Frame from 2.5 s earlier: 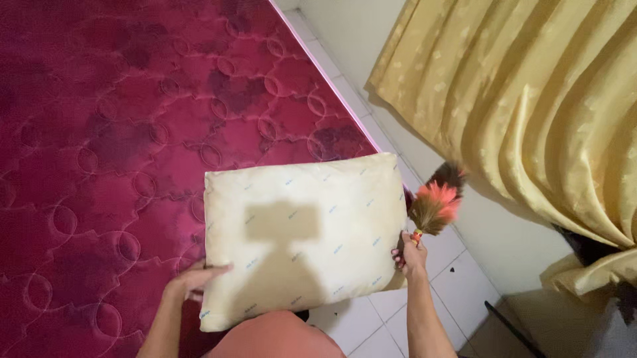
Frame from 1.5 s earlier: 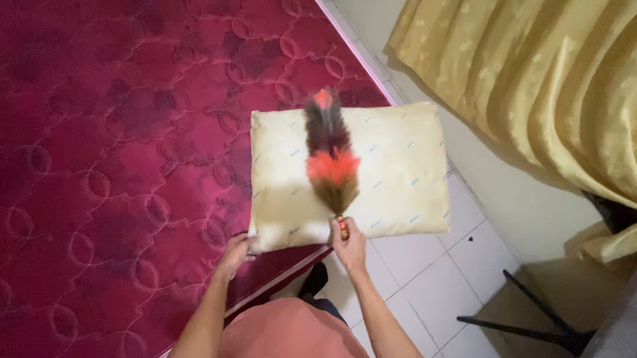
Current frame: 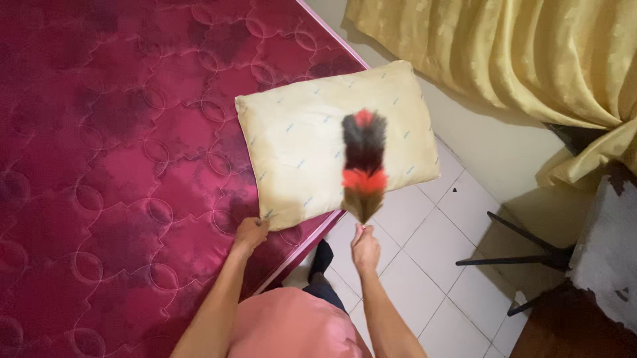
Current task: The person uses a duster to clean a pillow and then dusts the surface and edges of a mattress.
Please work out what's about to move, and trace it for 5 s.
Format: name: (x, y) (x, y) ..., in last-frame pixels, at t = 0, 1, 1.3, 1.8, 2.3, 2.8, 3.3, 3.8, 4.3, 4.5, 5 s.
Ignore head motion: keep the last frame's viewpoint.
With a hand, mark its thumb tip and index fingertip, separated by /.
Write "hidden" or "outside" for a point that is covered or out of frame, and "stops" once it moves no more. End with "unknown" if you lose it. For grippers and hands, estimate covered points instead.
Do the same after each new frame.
cream pillow with small blue marks: (333, 142) (344, 148) (345, 148) (342, 150) (346, 153) (347, 152) (351, 156) (349, 158) (351, 164) (353, 159) (337, 159)
red, black and brown feather duster: (364, 179) (378, 167) (282, 194) (279, 165) (271, 166) (284, 170) (308, 126) (306, 124) (368, 123) (308, 138) (386, 142)
left hand: (267, 221)/(265, 231) (273, 214)/(269, 217) (273, 222)/(267, 213) (277, 217)/(272, 194) (269, 217)/(263, 211) (270, 227)/(270, 227) (281, 221)/(269, 208) (293, 229)/(288, 203) (292, 225)/(288, 203) (309, 216)/(298, 185) (298, 207)/(294, 178)
right hand: (358, 225)/(363, 230) (361, 220)/(364, 224) (313, 236)/(323, 234) (310, 213)/(318, 213) (302, 214)/(313, 215) (308, 222)/(317, 221) (325, 181)/(333, 182) (318, 171)/(320, 168) (360, 168)/(362, 170) (334, 190)/(337, 187) (374, 199)/(376, 201)

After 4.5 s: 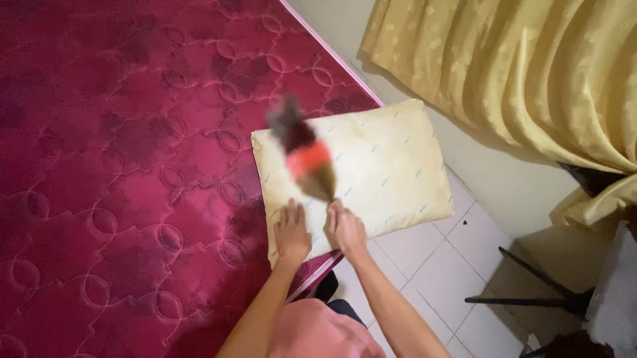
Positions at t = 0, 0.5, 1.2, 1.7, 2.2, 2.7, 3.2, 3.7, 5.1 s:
cream pillow with small blue marks: (351, 177) (336, 177) (322, 173) (322, 172) (320, 173) (317, 179) (312, 188) (314, 191) (326, 197)
red, black and brown feather duster: (308, 158) (383, 160) (388, 181) (383, 206) (383, 200) (402, 175) (398, 162) (400, 151) (421, 141)
left hand: (310, 235)/(299, 204) (300, 226)/(295, 198) (311, 240)/(314, 204) (305, 237)/(307, 201) (322, 240)/(303, 204) (331, 234)/(320, 199) (324, 236)/(315, 200) (327, 236)/(318, 202) (349, 221)/(336, 191)
right hand: (335, 208)/(337, 205) (374, 215)/(376, 217) (373, 233)/(375, 235) (380, 249)/(383, 250) (372, 246)/(372, 245) (397, 226)/(398, 229) (395, 218)/(396, 216) (401, 195)/(403, 200) (420, 175)/(419, 182)

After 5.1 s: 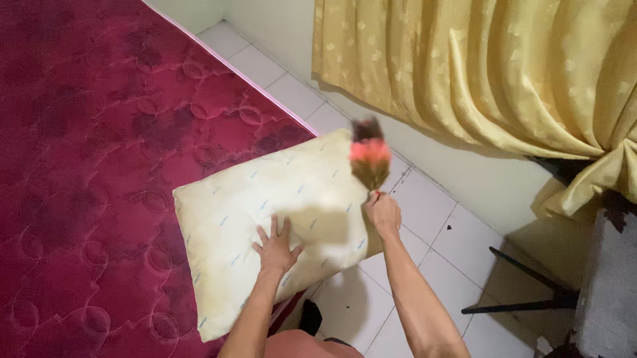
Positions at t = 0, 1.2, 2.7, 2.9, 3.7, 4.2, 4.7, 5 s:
cream pillow with small blue marks: (276, 226) (277, 224) (295, 202) (300, 193) (292, 169) (295, 178) (298, 175) (291, 181)
red, black and brown feather duster: (369, 156) (390, 194) (361, 216) (410, 222) (233, 252) (345, 209) (340, 211) (393, 202)
left hand: (302, 250)/(287, 218) (298, 249)/(282, 219) (293, 247)/(282, 222) (291, 250)/(283, 223) (232, 269)/(226, 266) (232, 268)/(227, 267) (258, 269)/(252, 234) (265, 266)/(250, 232)
right hand: (371, 193)/(374, 200) (384, 241)/(384, 243) (364, 268)/(364, 269) (383, 262)/(385, 265) (279, 284)/(287, 279) (337, 260)/(343, 264) (336, 259)/(341, 262) (363, 244)/(364, 246)

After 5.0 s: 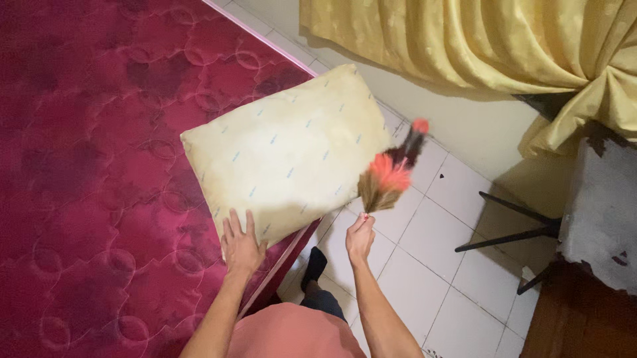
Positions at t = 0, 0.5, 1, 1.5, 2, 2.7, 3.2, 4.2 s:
cream pillow with small blue marks: (286, 156) (281, 170) (284, 171) (289, 161) (301, 163) (307, 169) (295, 181) (284, 181)
red, black and brown feather duster: (389, 174) (395, 191) (413, 169) (241, 223) (294, 140) (246, 165) (314, 132) (400, 153)
left hand: (265, 243)/(247, 210) (273, 245)/(258, 213) (271, 241)/(253, 216) (254, 252)/(246, 248) (264, 251)/(253, 230) (270, 230)/(262, 216) (278, 224)/(263, 201) (275, 220)/(259, 204)
right hand: (360, 216)/(361, 218) (376, 225)/(376, 231) (383, 212)/(384, 218) (293, 255)/(297, 250) (315, 196)/(319, 199) (282, 201)/(289, 203) (335, 183)/(340, 187) (390, 189)/(388, 192)

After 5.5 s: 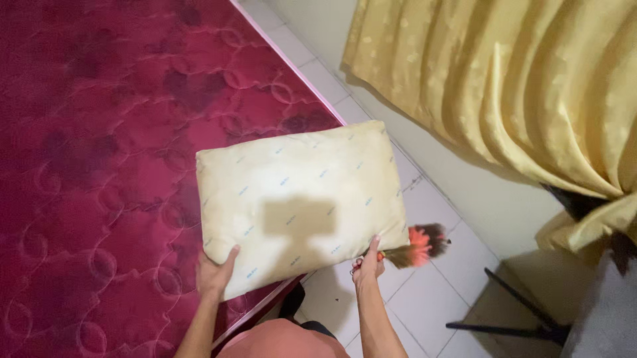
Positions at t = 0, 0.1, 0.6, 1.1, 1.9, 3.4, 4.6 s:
cream pillow with small blue marks: (302, 204) (301, 204) (289, 204) (228, 196) (185, 208) (162, 302) outside
red, black and brown feather duster: (414, 247) (415, 244) (407, 197) (362, 205) (322, 196) stops
left hand: (238, 250)/(210, 248) (230, 251)/(215, 258) (224, 284)/(214, 251) (160, 266)/(149, 262) (121, 273)/(133, 288) outside outside
right hand: (378, 236)/(370, 250) (378, 235)/(370, 248) (368, 216)/(363, 217) (323, 224)/(318, 231) (251, 179)/(240, 183) (221, 244)/(219, 239) (83, 266)/(62, 284)

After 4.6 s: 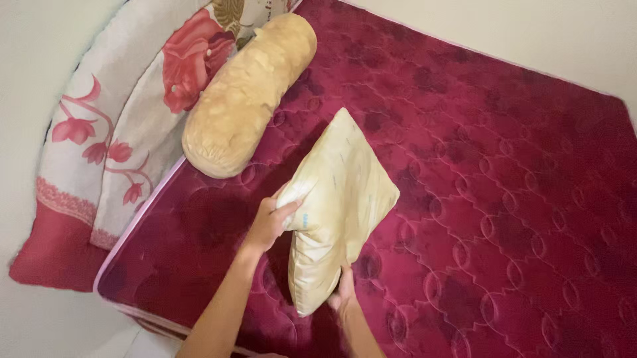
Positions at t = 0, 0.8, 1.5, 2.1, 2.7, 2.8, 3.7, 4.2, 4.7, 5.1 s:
cream pillow with small blue marks: (336, 207) (265, 51) (284, 27) (290, 39) (293, 39) (294, 42) (289, 89) (289, 89) (289, 89) hidden
left hand: (298, 201)/(305, 183) (246, 121)/(253, 123) (272, 91)/(259, 92) (264, 81)/(251, 70) (228, 131)/(210, 131) (227, 129)/(206, 126) (263, 221)/(248, 206) (305, 263)/(303, 256) (312, 256)/(314, 255) (310, 274)/(313, 273)
right hand: (340, 255)/(319, 251) (314, 155)/(311, 153) (286, 167)/(315, 141) (298, 161)/(318, 133) (287, 153)/(304, 127) (293, 160)/(307, 134) (365, 277)/(389, 259) (422, 324)/(430, 316) outside outside

